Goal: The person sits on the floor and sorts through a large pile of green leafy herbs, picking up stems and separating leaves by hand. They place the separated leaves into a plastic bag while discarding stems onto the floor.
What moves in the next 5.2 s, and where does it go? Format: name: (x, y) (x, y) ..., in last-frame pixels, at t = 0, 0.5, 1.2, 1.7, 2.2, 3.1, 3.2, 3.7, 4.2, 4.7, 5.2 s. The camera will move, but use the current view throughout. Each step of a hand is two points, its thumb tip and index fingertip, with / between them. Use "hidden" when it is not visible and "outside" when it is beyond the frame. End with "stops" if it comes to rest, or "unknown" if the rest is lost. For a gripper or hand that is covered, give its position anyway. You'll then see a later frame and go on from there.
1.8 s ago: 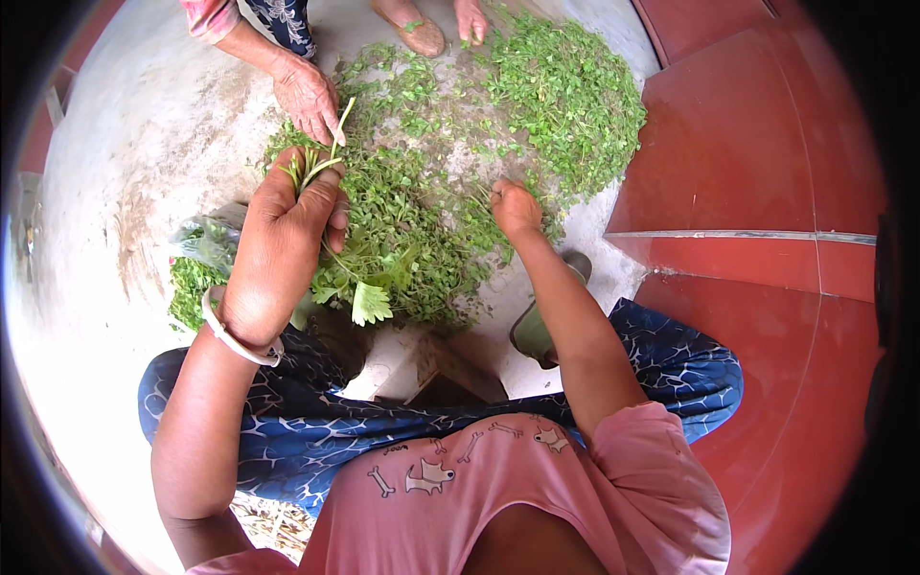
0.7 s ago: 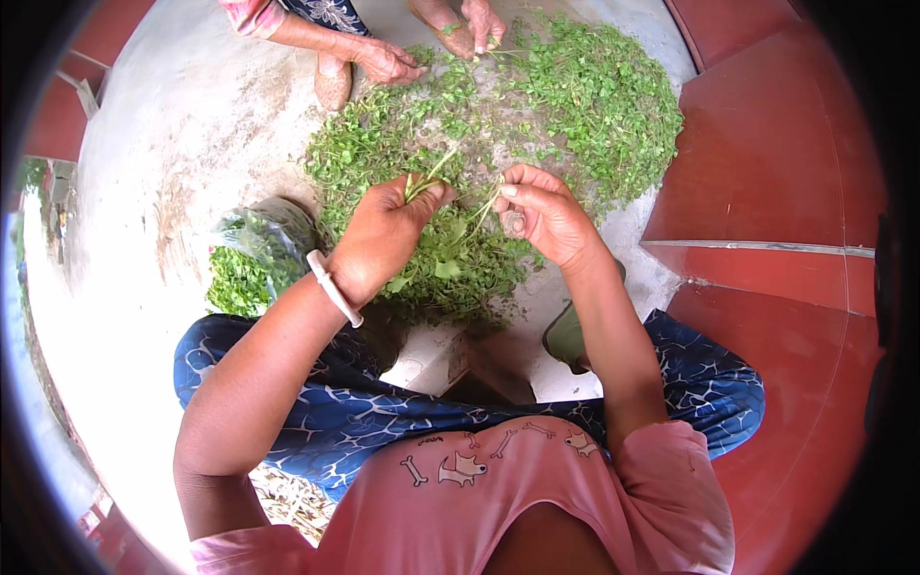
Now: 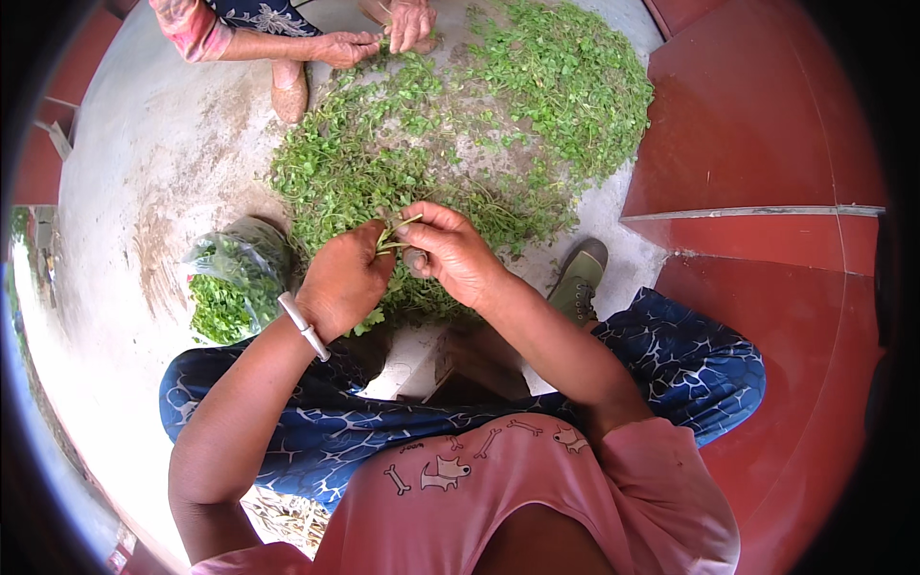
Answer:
bunch of green herb stems: (385, 252) (360, 253) (367, 234) (377, 231) (373, 239) (318, 223) (317, 225) (336, 229) (363, 225) (351, 253) (346, 253)
thin herb sprig: hidden hidden (487, 216) (421, 208) (398, 219) hidden hidden hidden hidden hidden hidden
long leafy herb sprig: hidden hidden hidden hidden hidden hidden hidden (448, 207) (394, 221) (390, 245) (382, 249)
left hand: (387, 257)/(383, 242) (359, 199)/(364, 215) (394, 217)/(393, 223) (410, 214)/(408, 208) (398, 225)/(403, 218) (335, 181)/(341, 196) (333, 184)/(337, 197) (367, 200)/(370, 205) (401, 212)/(400, 211) (385, 210)/(389, 211) (377, 201)/(383, 202)
right hand: (403, 225)/(401, 225) (489, 215)/(494, 206) (492, 169)/(492, 174) (440, 189)/(425, 185) (411, 211)/(398, 201) (448, 168)/(456, 161) (449, 168)/(456, 163) (462, 148)/(468, 149) (402, 189)/(406, 188) (400, 202)/(386, 212) (412, 204)/(404, 190)

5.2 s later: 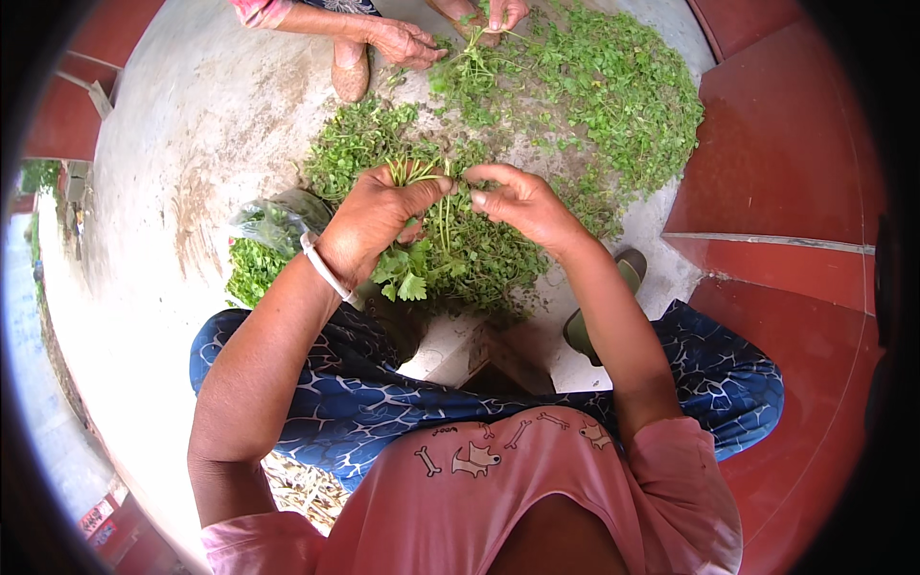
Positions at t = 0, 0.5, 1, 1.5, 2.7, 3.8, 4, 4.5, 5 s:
bunch of green herb stems: (410, 230) (420, 230) (403, 230) (382, 211) (466, 225) (413, 176) (411, 185) (417, 185) (445, 190)
thin herb sprig: hidden hidden hidden hidden hidden hidden (526, 190) (525, 188) (480, 202)
left hand: (446, 183)/(451, 185) (440, 191)/(447, 195) (418, 172)/(425, 180) (395, 145)/(400, 157) (441, 224)/(485, 195) (413, 188)/(420, 171) (410, 191)/(418, 177) (417, 188)/(418, 179) (454, 197)/(448, 187)
right hand: (476, 192)/(467, 178) (451, 174)/(450, 175) (446, 234)/(423, 228) (494, 241)/(494, 235) (480, 225)/(476, 229) (535, 196)/(539, 193) (532, 207)/(532, 203) (534, 194)/(532, 192) (507, 204)/(506, 212)

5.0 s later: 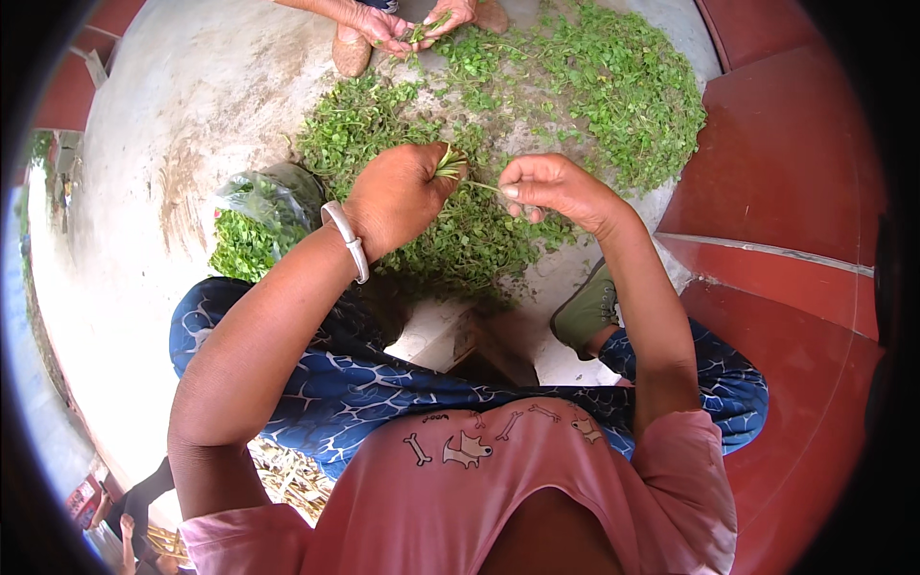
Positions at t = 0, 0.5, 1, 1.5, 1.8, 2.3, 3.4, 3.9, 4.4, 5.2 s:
bunch of green herb stems: (447, 170) (435, 167) (411, 190) (427, 193) (414, 177) (405, 170) (442, 173) (470, 162) (418, 109) (344, 141)
small leafy herb sprig: hidden hidden (541, 204) (508, 170) (464, 167) (444, 163) (465, 178) hidden hidden hidden
left hand: (455, 177)/(449, 167) (425, 175)/(427, 159) (437, 151)/(429, 160) (464, 143)/(459, 154) (450, 138)/(454, 162) (438, 139)/(440, 142) (459, 189)/(447, 174) (455, 188)/(446, 169) (417, 134)/(402, 132) (339, 75)/(354, 84)
right hand: (510, 189)/(507, 198) (531, 182)/(536, 181) (548, 185)/(551, 190) (529, 151)/(523, 154) (489, 153)/(480, 152) (456, 151)/(447, 161) (463, 144)/(477, 148) (490, 133)/(491, 124) (495, 121)/(489, 101) (548, 231)/(551, 223)

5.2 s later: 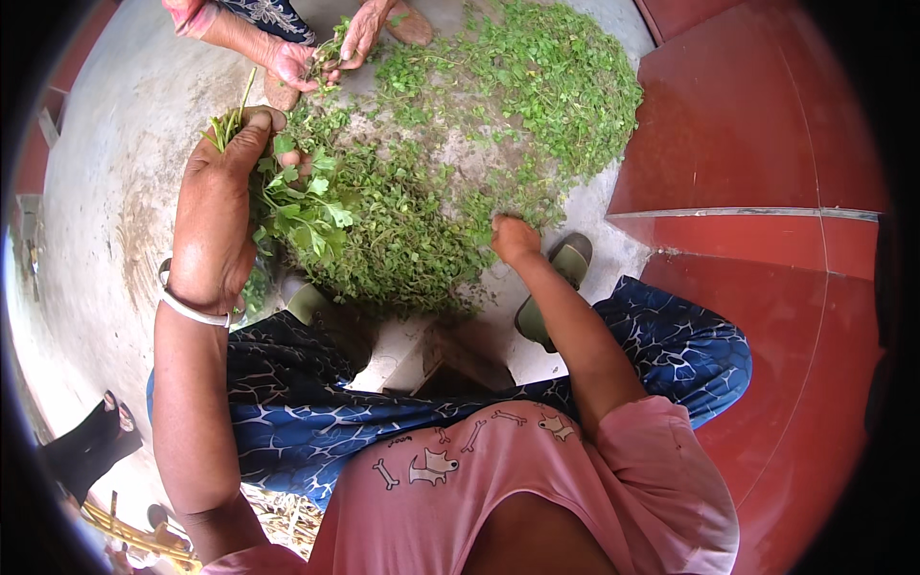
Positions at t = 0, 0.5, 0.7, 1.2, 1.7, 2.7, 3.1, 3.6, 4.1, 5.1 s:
bunch of green herb stems: (276, 180) (286, 194) (289, 202) (326, 204) (373, 217) (342, 200) (348, 202) (350, 194) (359, 198) (354, 224)
small leafy herb sprig: hidden hidden hidden (451, 184) (405, 188) hidden hidden hidden hidden hidden
left hand: (263, 115)/(279, 121) (296, 114)/(302, 138) (312, 131)/(312, 145) (364, 166)/(364, 167) (410, 205)/(399, 203) (351, 152)/(356, 168) (363, 149)/(370, 163) (373, 149)/(360, 159) (390, 181)/(374, 184) (381, 183)/(382, 190)
right hand: (500, 232)/(502, 223) (472, 185)/(480, 178) (471, 183)/(474, 181) (471, 152)/(474, 153) (424, 170)/(427, 171) (477, 226)/(489, 213) (496, 180)/(496, 172) (465, 231)/(466, 229) (456, 192)/(458, 189) (459, 177)/(458, 176)

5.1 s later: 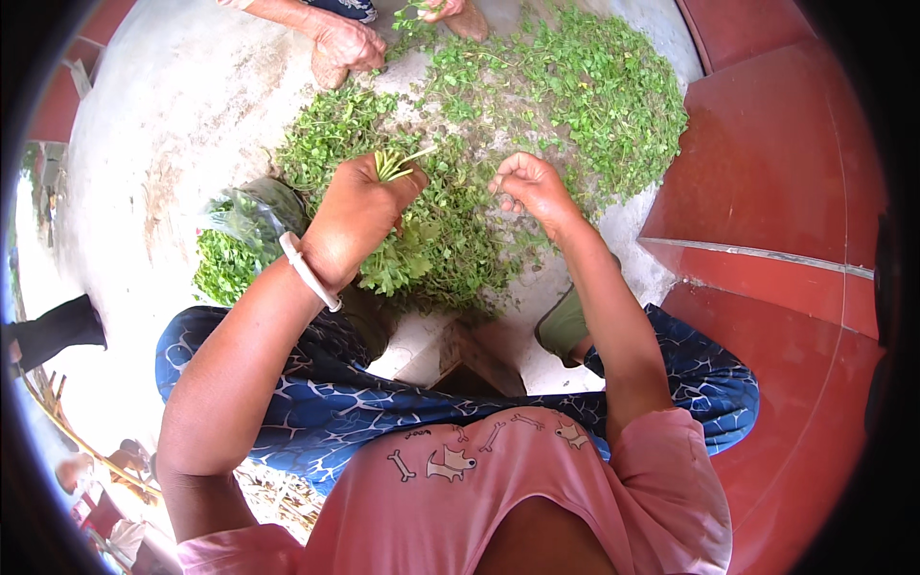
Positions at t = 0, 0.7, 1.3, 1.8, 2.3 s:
bunch of green herb stems: (394, 213) (420, 189) (380, 162) (447, 218) (422, 237)
left hand: (428, 175)/(427, 183) (442, 199)/(443, 190) (402, 148)/(399, 144) (434, 223)/(460, 180) (395, 241)/(433, 205)
right hand: (501, 180)/(499, 179) (460, 188)/(446, 197) (475, 178)/(461, 188) (465, 205)/(469, 216) (443, 218)/(438, 225)

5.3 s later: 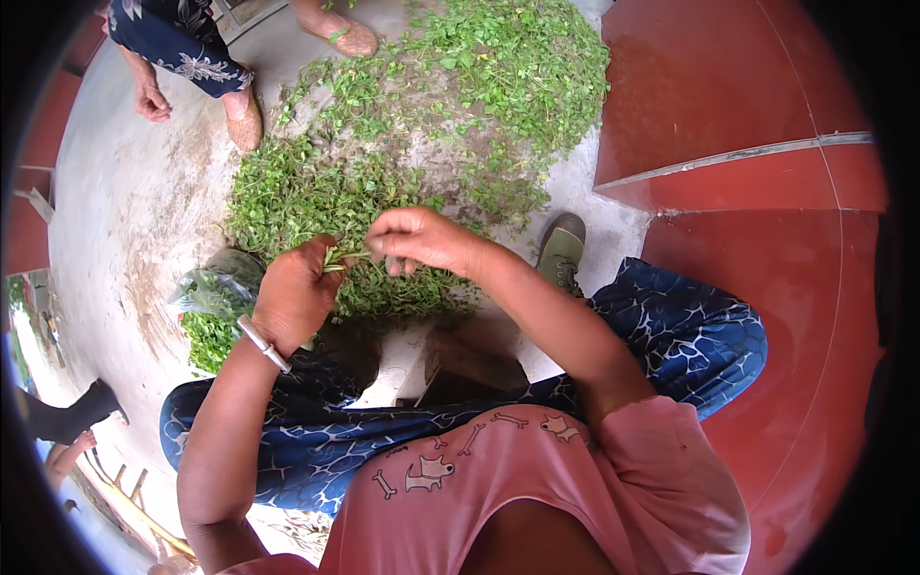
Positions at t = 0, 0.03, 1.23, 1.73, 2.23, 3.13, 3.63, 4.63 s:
bunch of green herb stems: (336, 264) (332, 261) (304, 279) (302, 256) (297, 271) (295, 260) (328, 243) (278, 255)
long thin herb stalk: hidden hidden hidden hidden (467, 181) (431, 130) (356, 196) hidden
left hand: (341, 268)/(332, 249) (340, 265)/(329, 247) (327, 250)/(319, 237) (323, 222)/(322, 225) (306, 232)/(307, 232) (318, 212)/(313, 218) (349, 185)/(357, 190) (288, 194)/(302, 225)
right hand: (380, 240)/(377, 242) (388, 227)/(384, 229) (509, 153)/(507, 144) (474, 150)/(466, 143) (489, 170)/(484, 160) (453, 156)/(456, 156) (387, 221)/(390, 223) (454, 185)/(453, 176)

